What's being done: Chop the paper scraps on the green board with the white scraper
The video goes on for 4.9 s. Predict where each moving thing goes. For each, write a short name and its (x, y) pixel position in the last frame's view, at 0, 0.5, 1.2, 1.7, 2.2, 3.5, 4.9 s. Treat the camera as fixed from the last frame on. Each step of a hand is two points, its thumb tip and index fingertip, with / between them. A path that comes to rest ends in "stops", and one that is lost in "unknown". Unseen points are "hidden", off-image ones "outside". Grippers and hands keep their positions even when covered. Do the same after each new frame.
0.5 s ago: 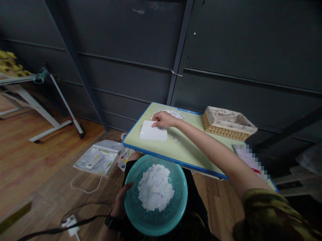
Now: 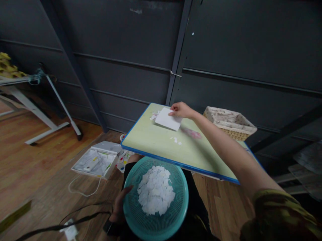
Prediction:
white plastic scraper: (168, 119) (164, 127) (157, 126) (161, 125) (164, 123) (184, 130) (190, 123)
right hand: (170, 115)/(170, 113) (174, 124)/(167, 127) (165, 123)/(161, 124) (171, 121)/(166, 123) (173, 121)/(168, 122) (187, 124)/(186, 126) (200, 121)/(195, 119)

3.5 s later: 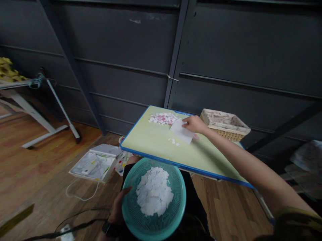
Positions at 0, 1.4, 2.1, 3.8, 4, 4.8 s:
white plastic scraper: (182, 131) (187, 125) (173, 144) (195, 124) (192, 125) (176, 130)
teal colander of white scraps: (154, 198) (154, 198) (159, 187) (173, 197) stops
left hand: (132, 190)/(130, 191) (133, 188)/(135, 186) (140, 180)/(142, 177) (156, 187)/(156, 186) (155, 188)/(156, 189) (154, 189)/(156, 183)
right hand: (184, 126)/(183, 128) (196, 123)/(192, 121) (182, 147)/(171, 140) (197, 126)/(198, 126) (195, 127)/(196, 124) (182, 129)/(181, 124)

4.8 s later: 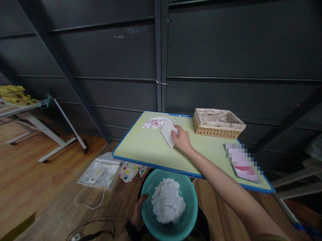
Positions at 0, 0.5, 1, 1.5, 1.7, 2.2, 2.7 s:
white plastic scraper: (169, 134) (176, 129) (166, 133) (163, 133) (166, 123) (163, 124) (162, 125)
teal colander of white scraps: (169, 204) (160, 197) stops
left hand: (151, 196)/(154, 190) (144, 193)/(145, 185) stops
right hand: (173, 132)/(173, 127) (180, 128)/(180, 122) (170, 133)/(172, 132) (169, 136)/(169, 133) (170, 126)/(171, 119) (168, 126)/(169, 122) (167, 127)/(168, 123)

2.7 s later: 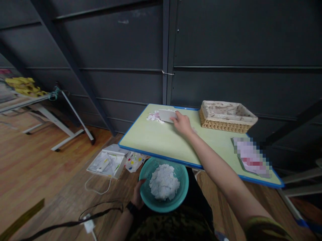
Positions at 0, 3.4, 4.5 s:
white plastic scraper: (167, 116) (170, 118) (175, 122)
few white paper scraps: (161, 123) (160, 127) (164, 135)
left hand: (148, 180)/(151, 175) (148, 180)/(152, 175) (143, 175)/(146, 174)
right hand: (172, 118)/(173, 115) (173, 118)/(175, 118) (179, 123)/(178, 121)

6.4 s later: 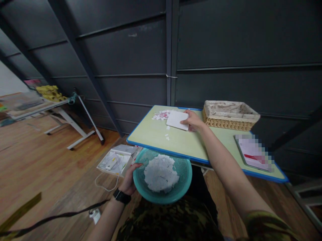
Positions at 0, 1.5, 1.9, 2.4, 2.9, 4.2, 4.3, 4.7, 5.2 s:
white plastic scraper: (177, 120) (169, 138) (172, 134) (178, 135) (182, 130) (175, 127) (175, 128) (175, 132) (172, 135)
few white paper scraps: (167, 137) (161, 151) (165, 150) (166, 150) (166, 150) (166, 150) (166, 150) (164, 146) hidden
right hand: (181, 123)/(183, 116) (175, 142)/(171, 138) (177, 138)/(174, 135) (183, 137)/(179, 134) (187, 133)/(182, 129) (179, 130)/(175, 125) (179, 131)/(174, 125) (181, 136)/(177, 132) (179, 139)/(175, 135)

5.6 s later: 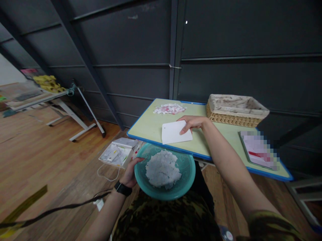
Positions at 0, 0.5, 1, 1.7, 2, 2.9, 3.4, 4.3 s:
white plastic scraper: (177, 132) (184, 116) (182, 118) (184, 119) (184, 119) (180, 119) (180, 118) (180, 116)
right hand: (182, 133)/(177, 129) (185, 113)/(183, 107) (184, 117)/(180, 112) (185, 116)/(181, 111) (185, 116)/(181, 111) (182, 116)/(178, 110) stops

